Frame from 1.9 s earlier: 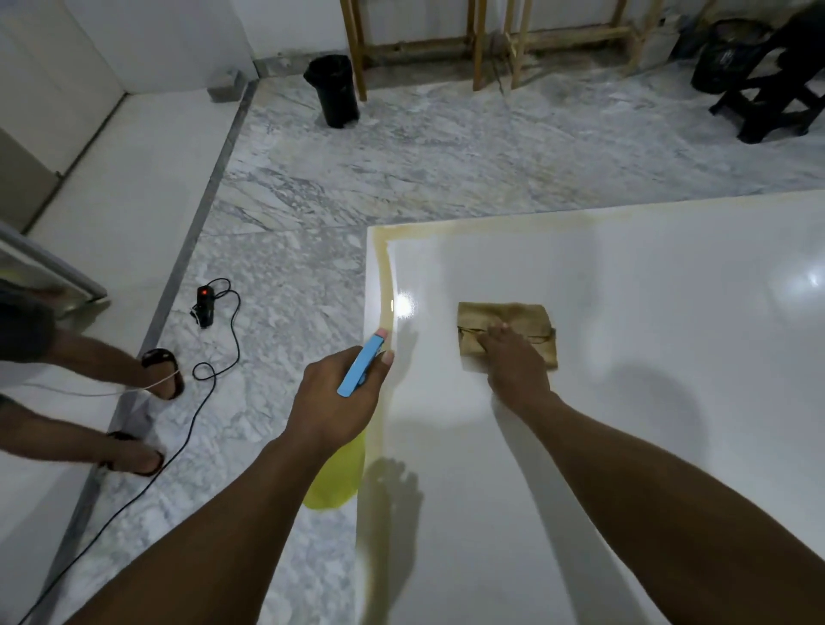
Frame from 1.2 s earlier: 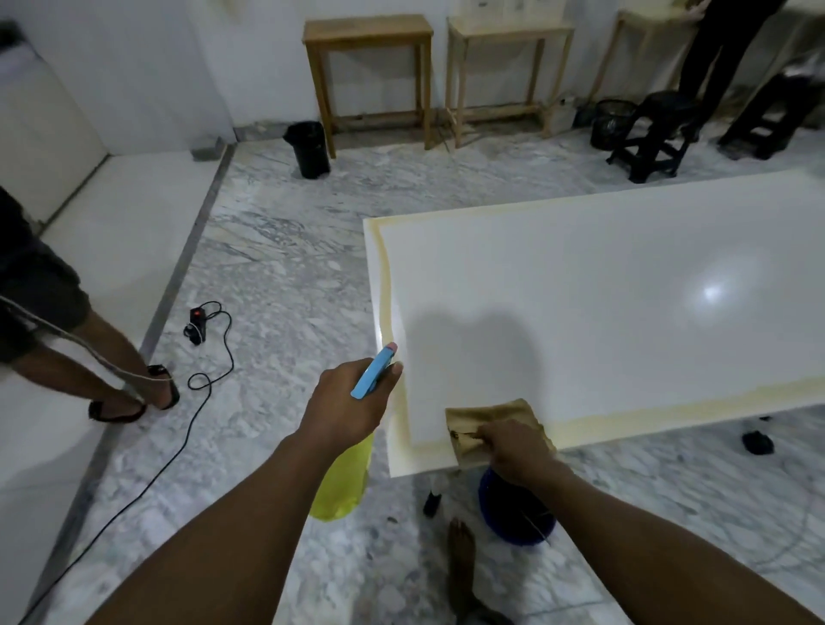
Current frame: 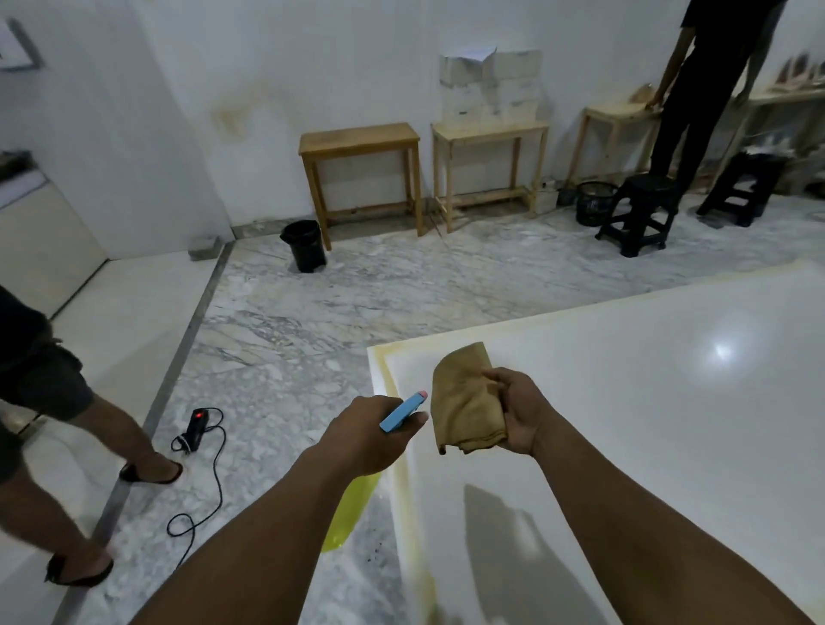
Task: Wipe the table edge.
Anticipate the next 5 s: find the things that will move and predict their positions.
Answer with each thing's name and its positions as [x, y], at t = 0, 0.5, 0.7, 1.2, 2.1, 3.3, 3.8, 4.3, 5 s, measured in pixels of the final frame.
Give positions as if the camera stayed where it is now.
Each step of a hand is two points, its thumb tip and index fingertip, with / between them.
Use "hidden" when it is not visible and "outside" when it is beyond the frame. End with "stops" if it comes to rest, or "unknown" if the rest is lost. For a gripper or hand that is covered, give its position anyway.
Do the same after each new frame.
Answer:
tan folded rag: [467, 399] [404, 366] [392, 365] [391, 366] [372, 349] [382, 377] [402, 463] outside outside
yellow spray bottle with blue head: [358, 490] [315, 412] [304, 406] [299, 403] [277, 426] [292, 458] [284, 556] outside outside
left hand: [423, 408]/[398, 432] [376, 360]/[350, 374] [363, 360]/[337, 373] [358, 369]/[331, 378] [327, 381]/[312, 401] [346, 409]/[327, 425] [350, 488]/[331, 508] outside outside
right hand: [483, 375]/[459, 387] [415, 337]/[393, 351] [401, 340]/[386, 354] [393, 350]/[390, 357] [366, 355]/[377, 339] [369, 389]/[377, 368] [382, 487]/[394, 455] outside [445, 598]/[412, 591]

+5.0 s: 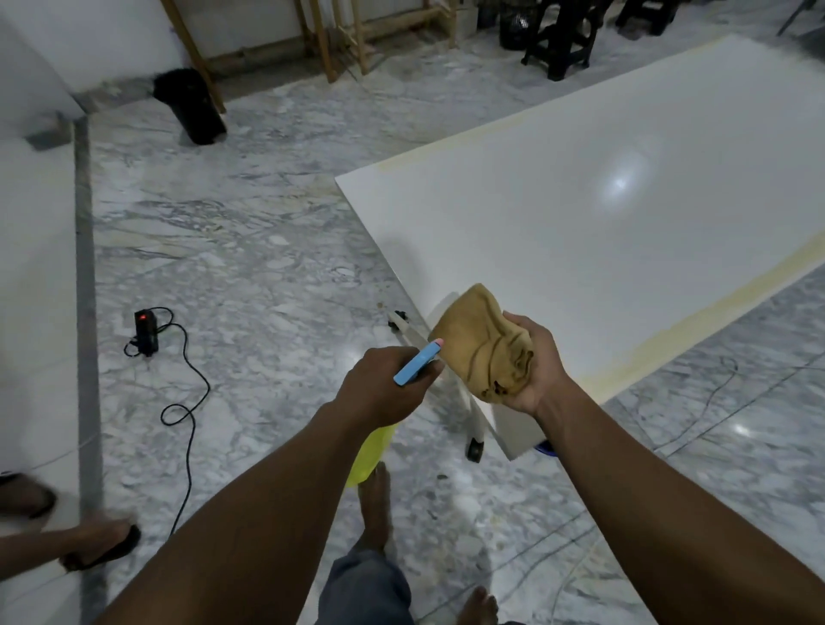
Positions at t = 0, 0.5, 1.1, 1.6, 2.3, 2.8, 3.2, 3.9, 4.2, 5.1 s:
tan folded rag: [483, 344] [377, 225] [345, 189] [399, 268] [502, 437] [544, 339] [523, 249] [498, 236] [534, 263] [664, 351]
yellow spray bottle with blue head: [373, 443] [286, 305] [259, 292] [311, 346] [388, 489] [413, 409] [430, 298] [502, 328] [566, 374] [824, 505]
left hand: [436, 362]/[410, 387] [342, 245]/[315, 260] [300, 235]/[283, 256] [358, 282]/[338, 303] [452, 400]/[429, 423] [474, 330]/[446, 355] [487, 222]/[469, 247] [501, 236]/[491, 267] [544, 269]/[539, 299] [740, 386]/[735, 434]
right hand: [502, 314]/[468, 325] [379, 201]/[376, 212] [342, 221]/[330, 195] [400, 299]/[383, 272] [518, 477]/[486, 437] [572, 307]/[536, 321] [537, 212]/[506, 240] [488, 205]/[470, 245] [514, 234]/[511, 275] [647, 328]/[649, 361]

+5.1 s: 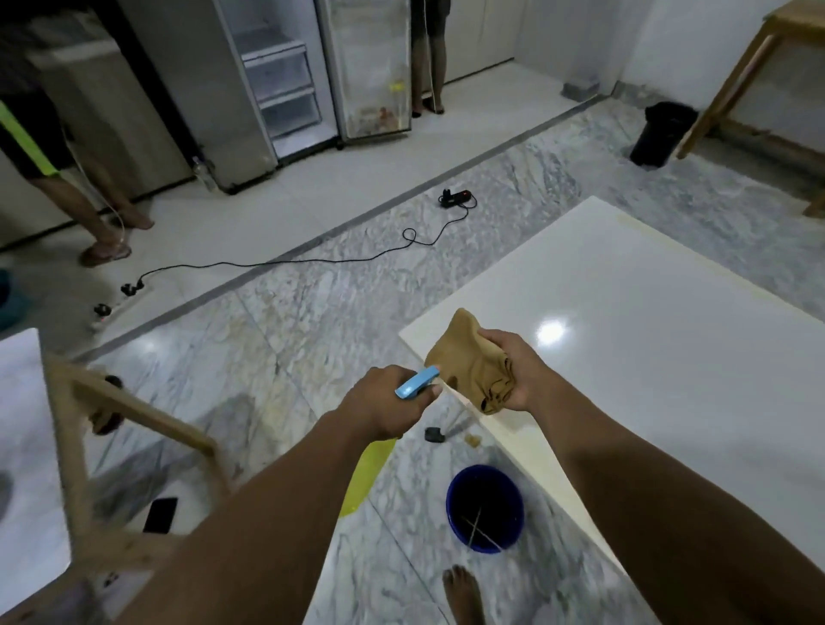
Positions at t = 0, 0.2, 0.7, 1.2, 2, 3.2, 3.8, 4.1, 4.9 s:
tan folded rag: [469, 361] [478, 337] [411, 336] [442, 355] [639, 560] outside outside outside outside
yellow spray bottle with blue head: [374, 456] [390, 462] [382, 492] [419, 522] outside outside outside outside outside
left hand: [442, 379]/[414, 403] [441, 381]/[414, 411] [413, 406]/[394, 436] [447, 433]/[432, 462] outside outside outside outside outside
right hand: [476, 331]/[457, 350] [466, 311]/[463, 323] [403, 354]/[399, 331] [436, 379]/[427, 353] [644, 604]/[621, 550] outside outside outside outside

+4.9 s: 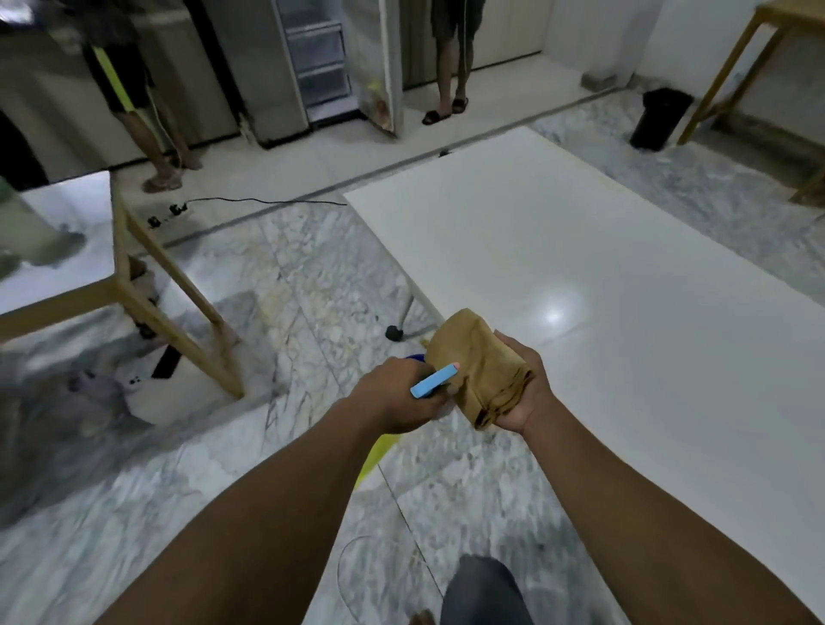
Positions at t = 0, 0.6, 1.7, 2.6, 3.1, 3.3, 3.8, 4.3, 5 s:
tan folded rag: [480, 366] [364, 201] [360, 208] [510, 381] [651, 538] outside outside outside outside
yellow spray bottle with blue head: [380, 446] [303, 253] [292, 246] [390, 445] outside outside outside outside outside
left hand: [453, 381]/[431, 397] [341, 215]/[324, 223] [325, 215]/[311, 225] [448, 386]/[431, 403] [611, 569]/[579, 594] outside outside outside outside
right hand: [493, 332]/[455, 348] [368, 178]/[354, 193] [354, 241]/[346, 208] [522, 412]/[495, 382] [666, 580]/[625, 534] outside outside outside outside

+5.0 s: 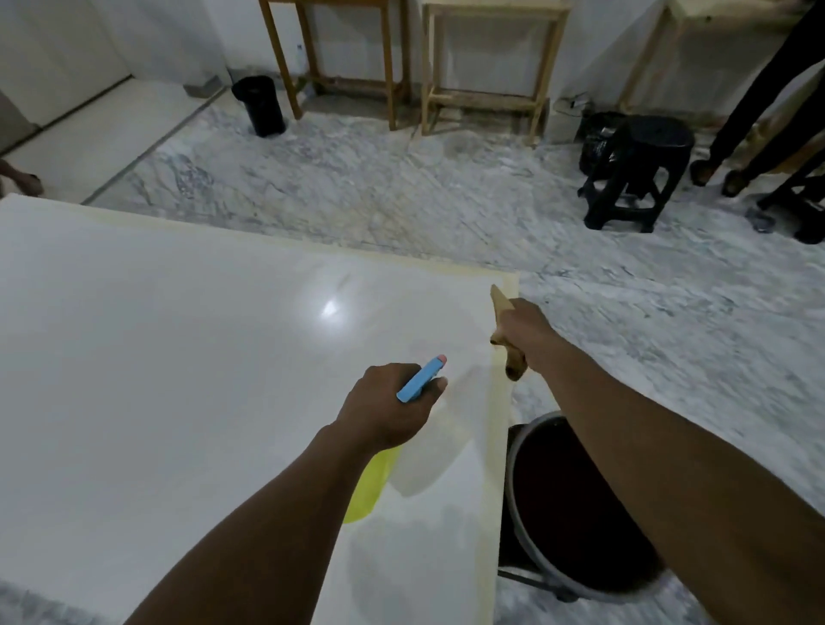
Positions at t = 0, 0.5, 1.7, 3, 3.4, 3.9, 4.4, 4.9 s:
tan folded rag: [505, 327] [505, 269] outside [521, 293] [495, 284] [488, 330] [451, 593] outside
yellow spray bottle with blue head: [375, 468] [413, 380] outside [444, 430] [422, 410] [394, 471] outside outside
left hand: [441, 377]/[415, 404] [451, 308]/[436, 329] outside [499, 353]/[484, 372] [465, 330]/[450, 352] [444, 379]/[426, 403] outside outside
right hand: [499, 323]/[499, 315] [493, 277]/[506, 264] outside [522, 281]/[511, 283] [485, 303]/[483, 282] [481, 357]/[476, 333] outside/[438, 581] outside

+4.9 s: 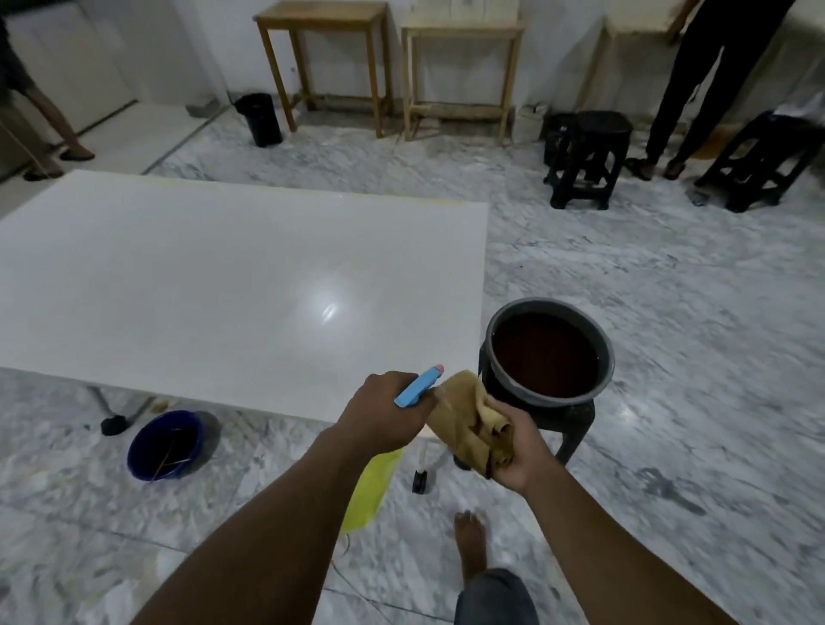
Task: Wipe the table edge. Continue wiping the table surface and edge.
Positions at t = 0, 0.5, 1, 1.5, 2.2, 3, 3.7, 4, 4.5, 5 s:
tan folded rag: [469, 421] [495, 273] [496, 192] [483, 215] [471, 362] [503, 455] [747, 347] [814, 270] [790, 180] [727, 123]
yellow spray bottle with blue head: [375, 470] [428, 323] [439, 245] [433, 259] [390, 416] [368, 496] [663, 370] [717, 307] [702, 196] [665, 135]
left hand: [436, 387]/[420, 407] [480, 280]/[460, 293] [473, 201]/[461, 216] [466, 220]/[455, 234] [445, 345]/[424, 363] [439, 405]/[415, 429] [736, 285]/[699, 307] [780, 238]/[754, 257] [737, 155]/[724, 166] [680, 97]/[672, 109]
right hand: [483, 398]/[456, 405] [510, 259]/[486, 268] [499, 199]/[501, 188] [479, 226]/[481, 215] [464, 382]/[471, 359] [519, 422]/[492, 438] [763, 310]/[721, 329] outside/[793, 256] [807, 154]/[775, 180] [731, 99]/[716, 122]

